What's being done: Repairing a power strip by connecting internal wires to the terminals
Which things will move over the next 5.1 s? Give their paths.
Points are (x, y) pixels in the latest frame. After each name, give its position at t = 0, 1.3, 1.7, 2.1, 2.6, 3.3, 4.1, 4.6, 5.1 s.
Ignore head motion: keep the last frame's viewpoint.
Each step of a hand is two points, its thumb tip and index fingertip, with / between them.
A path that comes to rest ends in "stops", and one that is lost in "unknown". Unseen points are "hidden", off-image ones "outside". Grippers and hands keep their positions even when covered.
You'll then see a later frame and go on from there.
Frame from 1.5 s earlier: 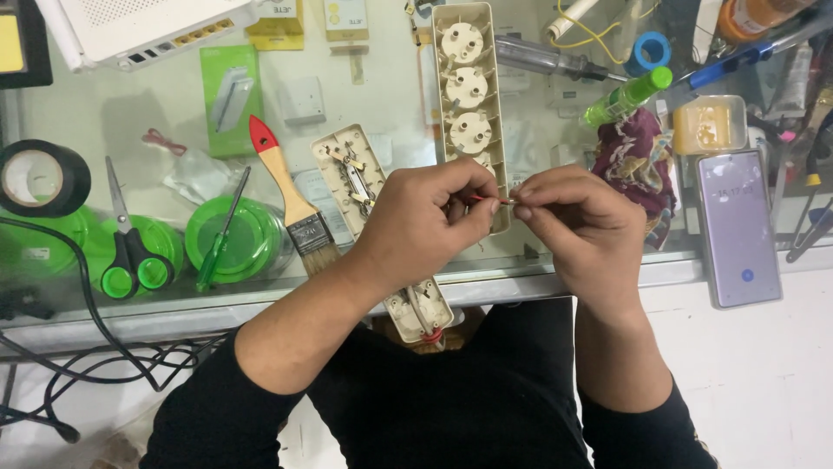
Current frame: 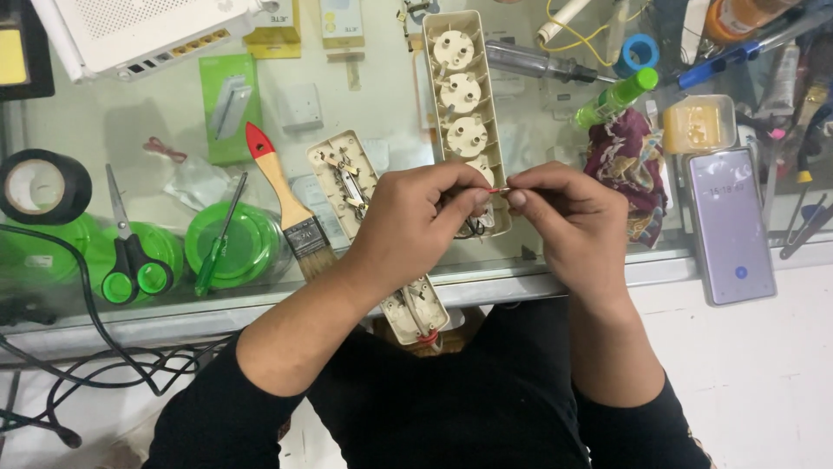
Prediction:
cord with red and black wires: (497, 191) (503, 191) (500, 191) (499, 192) (455, 213) (455, 213) (455, 213) (455, 213) (481, 194)
left hand: (482, 188)/(492, 192) (492, 195)/(505, 191) (486, 197)/(501, 202) (488, 196)/(504, 203) (375, 167)/(387, 125) (306, 269)/(304, 247) (374, 283)/(349, 248) (436, 282)/(452, 258) (472, 237)/(474, 219)
right hand: (512, 192)/(514, 181) (521, 190)/(523, 179) (517, 187)/(513, 178) (508, 190)/(504, 180) (586, 182)/(582, 156) (488, 281)/(481, 248) (476, 237)/(473, 243) (527, 246)/(533, 239) (527, 252)/(529, 240)

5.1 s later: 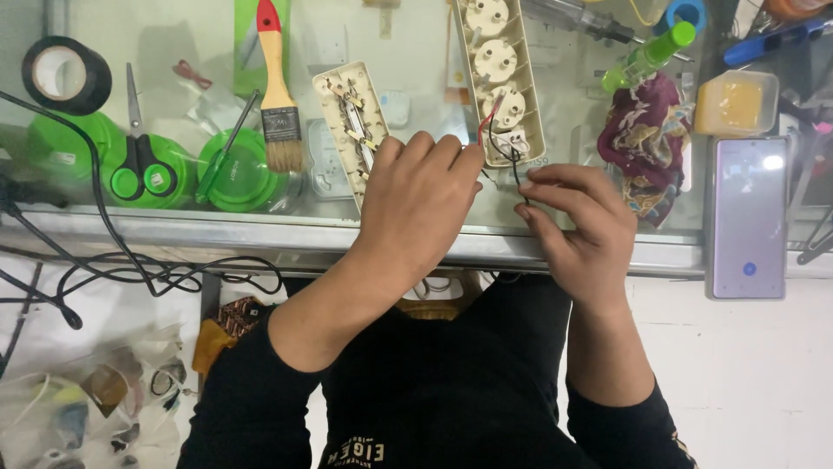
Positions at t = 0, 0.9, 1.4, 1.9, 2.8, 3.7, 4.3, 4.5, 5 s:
cream power strip base with metal contacts: (372, 163) (372, 163) (372, 163) (370, 173) (378, 187) (366, 166) stops
cord with red and black wires: (483, 135) (474, 144) (473, 146) (462, 156) (451, 142) (451, 122) (515, 97) (530, 99) (527, 99)
left hand: (469, 183)/(472, 162) (458, 158)/(473, 143) (471, 138)/(462, 143) (427, 169)/(425, 150) (424, 167)/(413, 169) (409, 133)/(406, 141) (502, 85)/(536, 73) (531, 100)/(515, 100) (529, 104)/(520, 96)
right hand: (518, 199)/(523, 188) (488, 137)/(490, 132) (487, 144)/(484, 151) (525, 136)/(528, 114) (545, 145)/(529, 136) (540, 106)/(535, 79) (534, 113)/(531, 109) (536, 112)/(529, 113) (534, 105)/(532, 108)

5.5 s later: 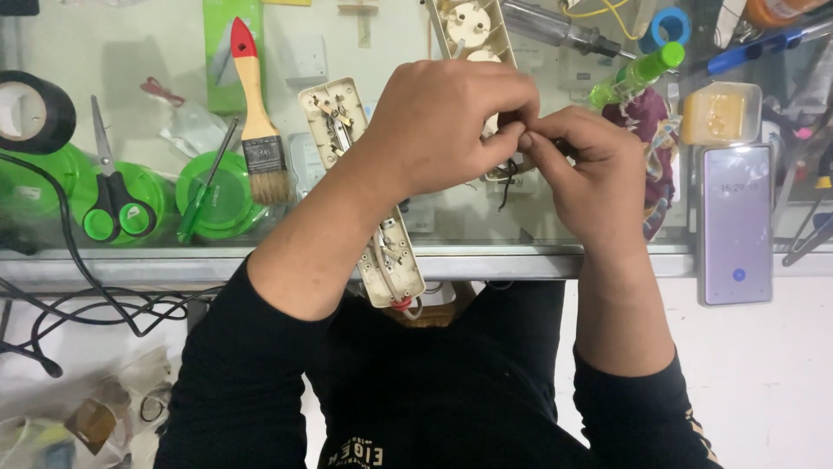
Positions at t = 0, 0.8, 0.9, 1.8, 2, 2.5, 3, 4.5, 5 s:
cord with red and black wires: (523, 130) (515, 122) (515, 121) (513, 126) (514, 126) (447, 167) (463, 151) (437, 168) (437, 168)
left hand: (512, 126)/(516, 132) (504, 111)/(507, 119) (503, 109)/(504, 116) (511, 117)/(494, 118) (511, 106)/(493, 109) (453, 135)/(455, 150) (456, 185)/(464, 176) (304, 158)/(324, 143) (407, 171)/(415, 147)
right hand: (522, 136)/(520, 140) (520, 132)/(516, 139) (521, 131)/(516, 137) (520, 132)/(514, 144) (521, 131)/(515, 141) (529, 133)/(552, 105) (496, 200)/(494, 191) (479, 211)/(475, 198) (493, 203)/(496, 198)

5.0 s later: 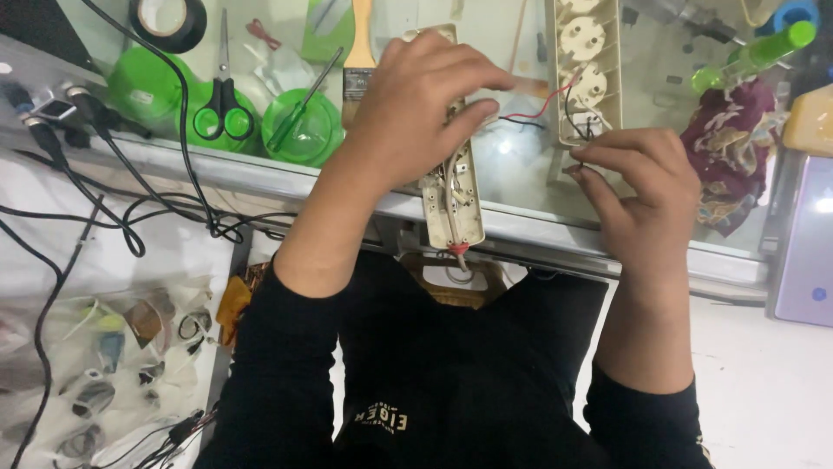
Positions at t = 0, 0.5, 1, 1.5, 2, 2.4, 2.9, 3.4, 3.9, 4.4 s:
cream power strip cover with round sockets: (583, 39) (583, 39) (583, 39) (583, 39) (583, 39) (583, 39) (583, 39) (582, 25) (588, 17) (597, 3)
cord with red and black wires: (525, 117) (550, 111) (547, 107) (547, 102) (551, 107) (566, 84) (564, 110) (558, 97) hidden hidden
left hand: (500, 110)/(514, 87) (534, 137)/(537, 121) (529, 124)/(531, 119) (526, 124)/(528, 121) (535, 138)/(569, 102) (566, 117)/(565, 115) (559, 134)/(573, 122) (548, 92)/(544, 102) (569, 85)/(567, 100) (577, 84)/(578, 92)
right hand: (573, 161)/(579, 154) (562, 175)/(574, 173) (604, 126)/(603, 92) (629, 109)/(635, 95) (614, 157)/(615, 154) (579, 185)/(570, 169) (599, 152)/(628, 104) (562, 155)/(578, 116) (559, 129)/(582, 113) (584, 118)/(597, 95)

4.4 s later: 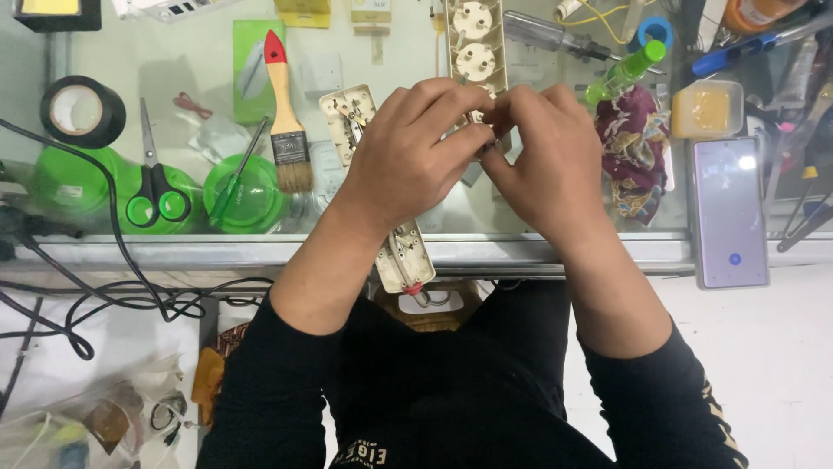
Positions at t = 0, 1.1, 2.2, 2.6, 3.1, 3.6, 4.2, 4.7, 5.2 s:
cord with red and black wires: hidden hidden hidden (479, 125) (479, 132) (480, 134) (477, 146) stops
left hand: (476, 124)/(480, 130) (475, 133)/(480, 142) (479, 129)/(483, 132) (473, 132)/(484, 134) (484, 147)/(481, 154) (461, 148)/(468, 142) stops
right hand: (496, 146)/(501, 125) (499, 146)/(500, 139) (485, 148)/(485, 149) (481, 149)/(469, 108) (492, 106)/(480, 130) (494, 79)/(492, 91) (489, 72)/(493, 73) (502, 81)/(507, 78) (474, 84)/(479, 79)

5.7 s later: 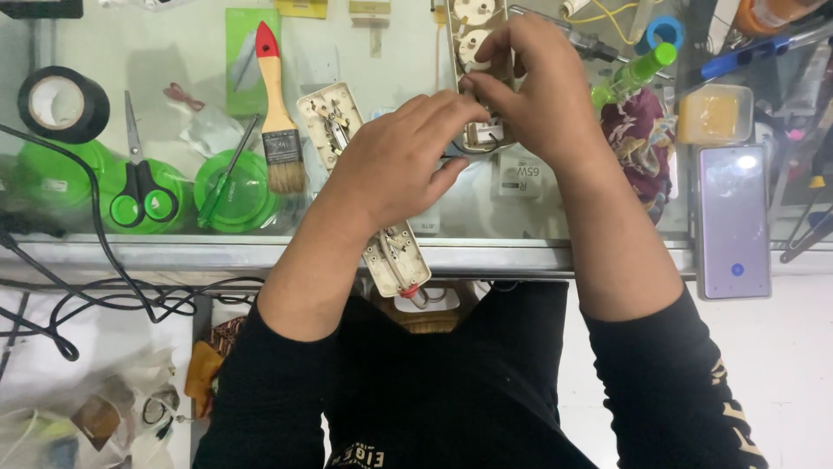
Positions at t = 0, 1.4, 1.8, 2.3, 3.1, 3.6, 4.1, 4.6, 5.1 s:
cream power strip base with metal contacts: (363, 190) (363, 190) (380, 191) (397, 173) (392, 166) stops
cord with red and black wires: (463, 149) (441, 138) (432, 148) (457, 123) (453, 113) (452, 116) (455, 121) (464, 129) (472, 137)
left hand: (466, 163)/(480, 119) (435, 146)/(431, 116) (431, 98)/(436, 116) (467, 73)/(463, 62) (453, 70)/(445, 46) (456, 69)/(451, 44) (465, 72)/(460, 80) (464, 97)/(464, 84) (488, 76)/(482, 113)
right hand: (472, 78)/(486, 64) (499, 67)/(489, 51) (495, 72)/(475, 61) (482, 76)/(473, 58) (470, 76)/(470, 54) (470, 82)/(461, 68) (456, 101)/(460, 87) (459, 106)/(469, 113) (473, 120)/(478, 128)

